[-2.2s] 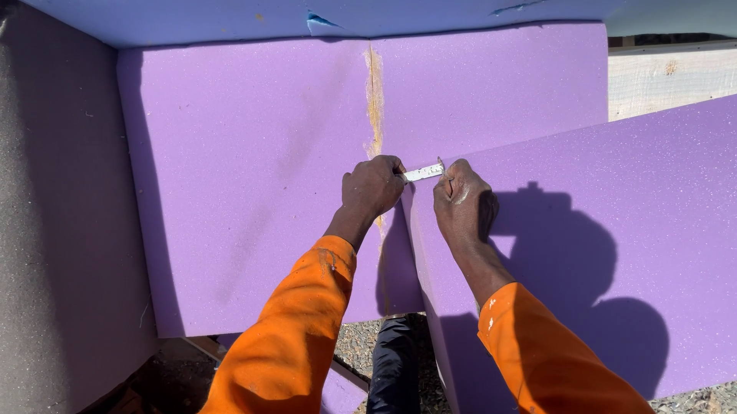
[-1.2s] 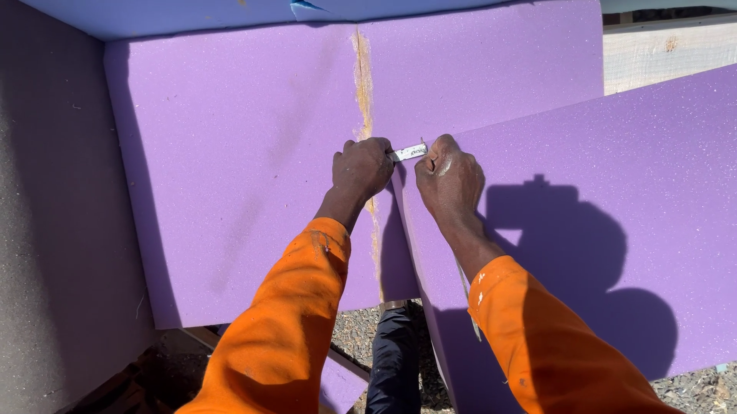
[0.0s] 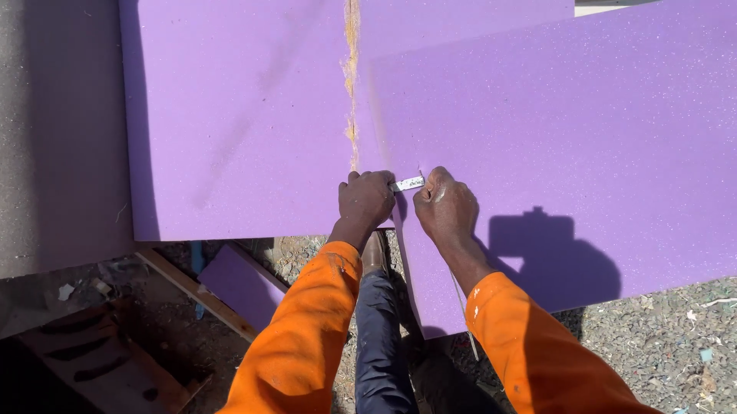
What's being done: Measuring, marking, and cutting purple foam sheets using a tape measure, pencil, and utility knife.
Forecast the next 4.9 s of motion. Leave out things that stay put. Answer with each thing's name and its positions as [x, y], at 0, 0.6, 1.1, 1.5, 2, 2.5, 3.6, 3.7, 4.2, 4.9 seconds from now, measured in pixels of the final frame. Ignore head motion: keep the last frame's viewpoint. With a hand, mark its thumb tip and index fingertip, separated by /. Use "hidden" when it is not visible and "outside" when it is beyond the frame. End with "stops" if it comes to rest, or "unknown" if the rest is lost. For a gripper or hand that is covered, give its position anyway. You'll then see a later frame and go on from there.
yellow tape measure: [400, 185] [418, 279] [432, 334] [451, 382] [411, 308] [362, 143] [378, 102] [377, 103] [370, 108] [368, 114]
long thin metal cutting blade: [457, 293] [475, 387] outside [470, 375] [449, 296] [430, 154] [399, 96] [408, 131] [386, 50] [393, 75]
left hand: [385, 188]/[393, 187] [408, 283]/[410, 277] [422, 340]/[421, 334] [444, 381]/[436, 378] [432, 266]/[426, 274] [386, 94]/[372, 95] [377, 61]/[374, 65] [375, 60]/[374, 66] [374, 67]/[376, 70] [371, 71]/[373, 73]
right hand: [426, 192]/[430, 195] [443, 293]/[448, 295] [457, 345]/[461, 344] [469, 384]/[472, 386] [443, 311]/[447, 303] [438, 210]/[447, 230] [415, 148]/[420, 162] [422, 186]/[428, 201] [404, 99]/[407, 107] [411, 126]/[414, 137]

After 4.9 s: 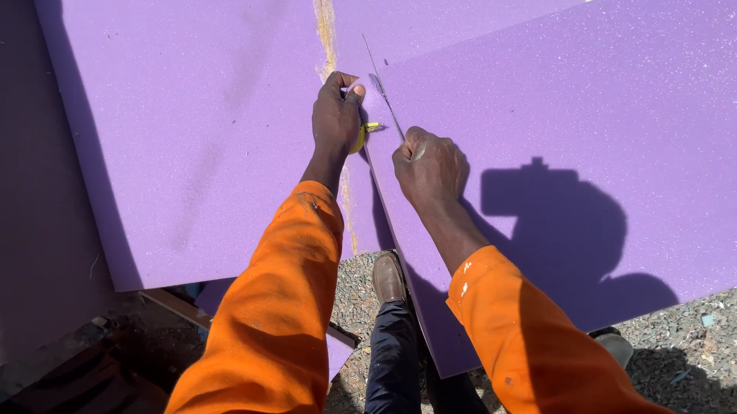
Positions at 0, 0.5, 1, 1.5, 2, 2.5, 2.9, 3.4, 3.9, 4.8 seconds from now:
yellow tape measure: [359, 138] [358, 135] [356, 137] [389, 220] [422, 305] [419, 293] [410, 290] [406, 290] [404, 281] [434, 346]
long thin metal cutting blade: [386, 98] [419, 193] [434, 246] [422, 203] [439, 264] [444, 271] [462, 336] [462, 337] [462, 336] [507, 358]
left hand: [358, 88]/[360, 89] [355, 89]/[358, 90] [355, 87]/[360, 87] [396, 151]/[374, 109] [425, 265]/[408, 225] [420, 252]/[404, 212] [417, 250]/[401, 209] [420, 247]/[403, 209] [415, 240]/[399, 205] [447, 308]/[413, 264]
right hand: [412, 155]/[417, 169] [435, 241]/[445, 260] [452, 300]/[450, 317] [431, 240]/[441, 257] [454, 303]/[462, 318] [455, 302]/[467, 321] [473, 380]/[477, 385] [473, 374]/[482, 390] [475, 367]/[484, 385] outside

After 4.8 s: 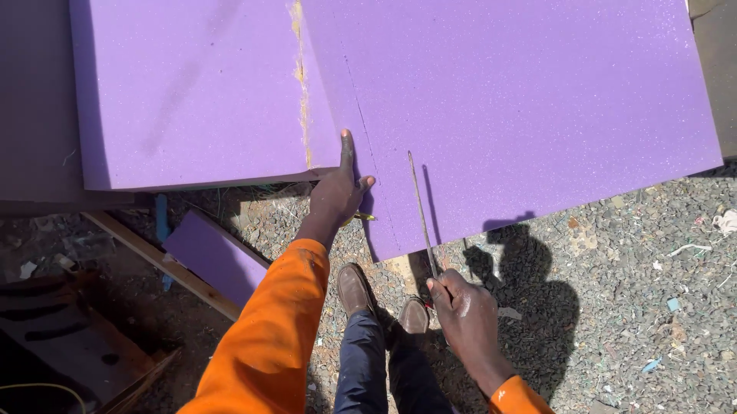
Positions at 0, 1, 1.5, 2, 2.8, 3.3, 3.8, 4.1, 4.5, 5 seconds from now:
yellow tape measure: [360, 216] hidden hidden [359, 178] [352, 200] [340, 193] [277, 180] [251, 136] [223, 91] [223, 91]
long thin metal cutting blade: [421, 216] outside [369, 137] [373, 139] [396, 231] [394, 162] [391, 84] [391, 81] [399, 92] [402, 83]
left hand: [372, 177]/[342, 130] [327, 35]/[306, 8] [329, 49]/[309, 15] [357, 130]/[342, 94] [367, 167]/[347, 125] [361, 168]/[351, 118] [277, 144]/[271, 138] [245, 121]/[247, 104] outside/[282, 10] [358, 63]/[319, 72]
right hand: [430, 284]/[438, 295] [339, 34]/[345, 43] [375, 164]/[381, 175] [379, 167]/[387, 181] [398, 254]/[407, 266] [456, 372]/[457, 357] [386, 116]/[394, 131] [381, 114]/[391, 128] [387, 120]/[393, 133] [397, 111]/[408, 127]

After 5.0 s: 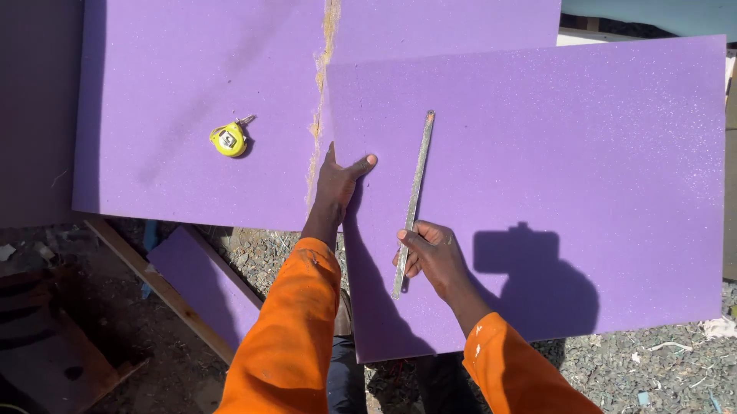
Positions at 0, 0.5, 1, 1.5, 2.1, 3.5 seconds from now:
long thin metal cutting blade: [413, 204] outside hidden hidden [521, 7] [438, 54]
thick purple foam block: [530, 195] [530, 225] [561, 211] [670, 14] outside [689, 13]
left hand: [372, 163]/[331, 152] [375, 296]/[330, 259] [373, 317]/[360, 296] [442, 237]/[353, 153] outside [333, 36]/[340, 108]
right hand: [404, 233]/[412, 249] outside unknown

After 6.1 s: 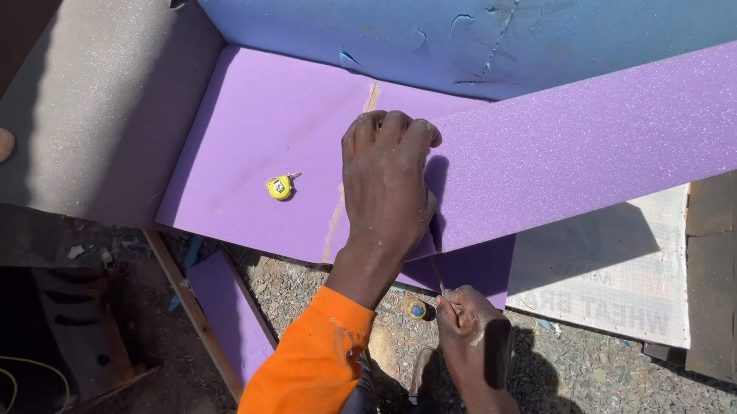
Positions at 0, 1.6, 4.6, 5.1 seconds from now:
long thin metal cutting blade: [438, 274] [426, 269] [425, 281] [419, 267]
thick purple foam block: [576, 155] [544, 165] stops
left hand: [409, 156]/[420, 131] [380, 212]/[384, 167] [331, 243]/[334, 207] [328, 244]/[331, 208]
right hand: [444, 302]/[448, 316] [447, 345]/[463, 365] [449, 353]/[460, 366] [439, 316]/[443, 322]

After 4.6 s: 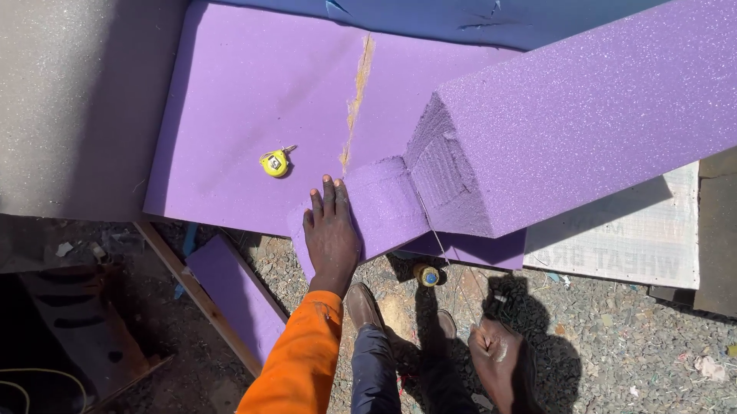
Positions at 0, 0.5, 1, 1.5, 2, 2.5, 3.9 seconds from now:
long thin metal cutting blade: [443, 253] [435, 239] [419, 199] [418, 196] stops
left hand: [338, 222]/[337, 182] [336, 224]/[334, 183] [343, 214]/[351, 179] [427, 229]/[394, 169] [425, 229]/[399, 174] [430, 236]/[397, 176] [420, 235]/[395, 171]
right hand: [474, 326]/[488, 338] [460, 288]/[467, 295] [441, 252]/[453, 270] [440, 252]/[452, 268] [440, 252]/[451, 270] [441, 254]/[450, 270] [439, 248]/[453, 267]

